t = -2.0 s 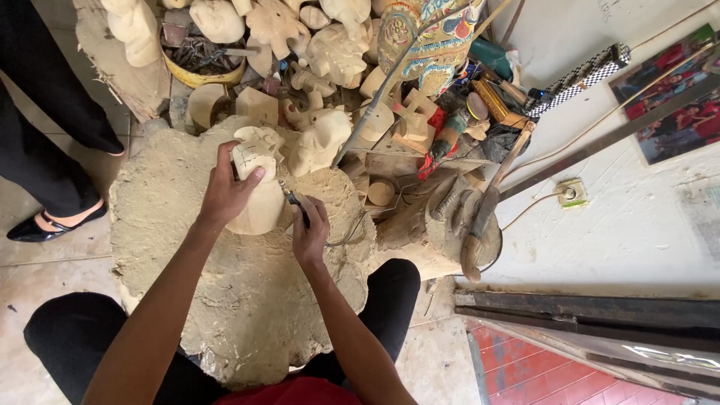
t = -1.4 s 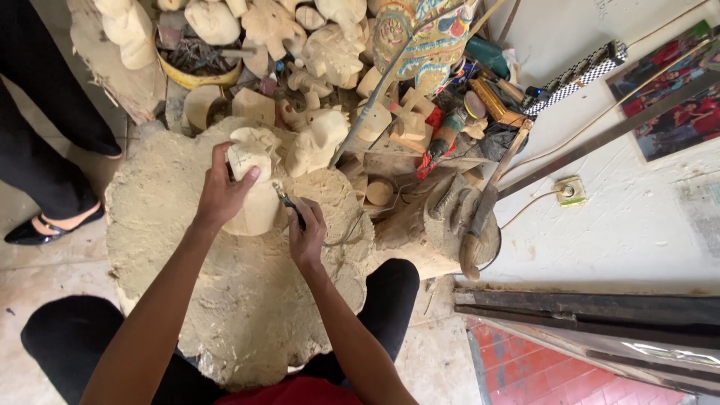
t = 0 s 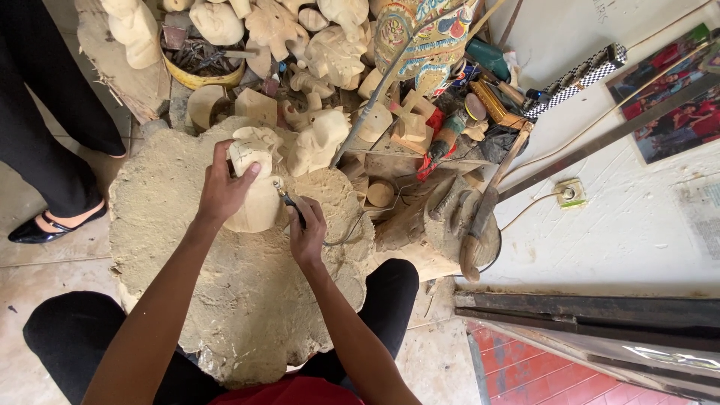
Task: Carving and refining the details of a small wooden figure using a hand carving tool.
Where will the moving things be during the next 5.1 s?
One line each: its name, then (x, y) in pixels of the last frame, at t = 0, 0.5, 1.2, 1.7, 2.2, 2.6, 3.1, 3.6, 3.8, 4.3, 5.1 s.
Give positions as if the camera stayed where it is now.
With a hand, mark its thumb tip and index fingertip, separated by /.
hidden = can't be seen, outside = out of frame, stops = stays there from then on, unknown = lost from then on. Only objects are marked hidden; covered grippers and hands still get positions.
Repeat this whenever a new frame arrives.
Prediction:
corded rotary carving tool: (292, 205) (289, 206) (292, 202) (284, 214) (282, 213) (280, 214) (293, 203) (290, 204) (290, 201) (286, 213) (288, 206)
left hand: (259, 165)/(240, 145) (257, 161)/(238, 144) (257, 160)/(239, 143) (253, 156)/(236, 141) (250, 148)/(232, 138) (249, 147)/(232, 136) (262, 159)/(237, 140) stops
right hand: (292, 206)/(293, 202) (289, 208)/(291, 205) (293, 202)/(295, 198) (281, 213)/(285, 207) (280, 215)/(283, 208) (277, 216)/(282, 212) (287, 202)/(288, 195) (281, 208)/(279, 202) (280, 205)/(281, 198) (278, 215)/(276, 208) (281, 207)/(277, 201)

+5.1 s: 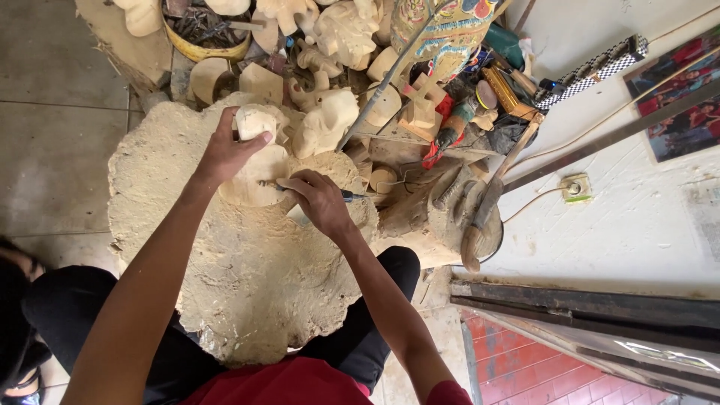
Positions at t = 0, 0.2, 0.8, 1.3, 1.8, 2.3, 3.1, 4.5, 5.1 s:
corded rotary carving tool: (292, 189) (292, 195) (291, 177) (289, 188) (304, 178) (308, 173) (304, 172) stops
left hand: (271, 136)/(249, 115) (272, 135)/(252, 114) (271, 131)/(251, 112) (276, 132)/(262, 113) (282, 145)/(263, 110) (286, 179)/(255, 114) (286, 170)/(250, 112) stops
right hand: (286, 190)/(281, 183) (285, 199)/(283, 193) (286, 178)/(284, 175) (283, 190)/(281, 185) (299, 178)/(301, 169) (299, 174)/(302, 167) (298, 172)/(299, 165) (301, 170)/(301, 165) (291, 166)/(293, 157)

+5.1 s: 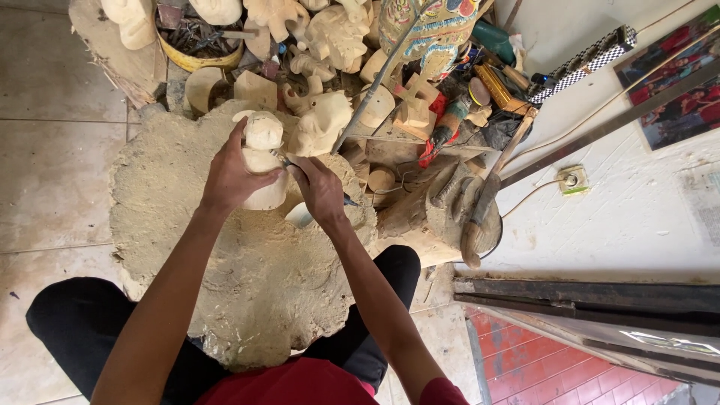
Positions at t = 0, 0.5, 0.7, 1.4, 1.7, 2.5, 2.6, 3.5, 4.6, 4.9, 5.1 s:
corded rotary carving tool: (297, 170) (292, 167) (291, 168) (292, 170) (290, 170) (294, 179) stops
left hand: (279, 173)/(242, 116) (280, 172)/(244, 115) (281, 174)/(243, 115) (283, 182)/(247, 113) (280, 182)/(243, 114) (276, 186)/(232, 120) (273, 188)/(232, 123) (274, 186)/(223, 117) (276, 187)/(227, 115) stops
right hand: (286, 168)/(288, 159) (288, 165)/(286, 161) (287, 166)/(285, 162) (286, 169)/(289, 166) (282, 171)/(285, 167) (287, 176)/(290, 172) (290, 179)/(290, 173) (288, 184)/(288, 177) stops

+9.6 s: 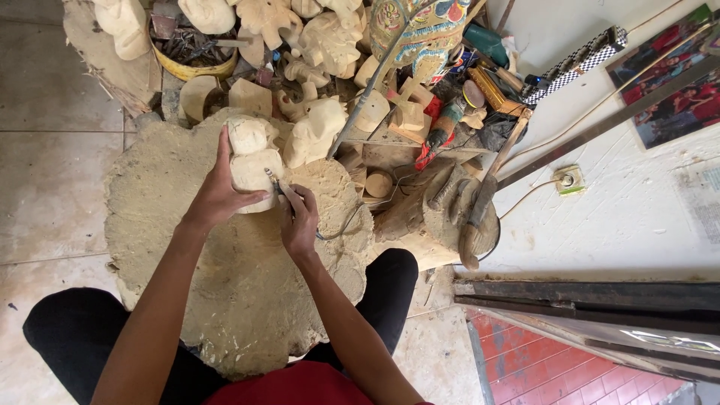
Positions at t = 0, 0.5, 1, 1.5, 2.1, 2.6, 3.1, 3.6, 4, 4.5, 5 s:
pale carved wooden figure: (253, 164) (253, 163) (261, 160) (269, 163) (264, 164) stops
left hand: (272, 193)/(225, 121) (273, 191)/(226, 118) (272, 192)/(239, 114) (278, 195)/(263, 134) (277, 193)/(256, 134) (275, 195)/(254, 134) (275, 195)/(255, 134) (277, 192)/(255, 133) stops

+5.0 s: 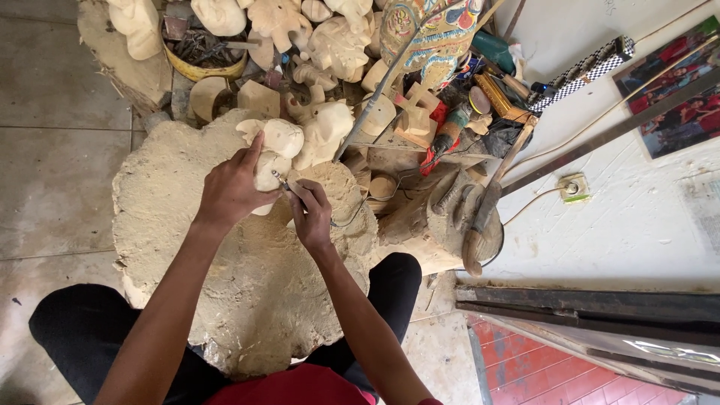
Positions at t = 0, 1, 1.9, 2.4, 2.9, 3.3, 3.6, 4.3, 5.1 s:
corded rotary carving tool: (291, 192) (295, 188) (302, 182) (299, 185) (296, 190) (294, 191) (297, 189) stops

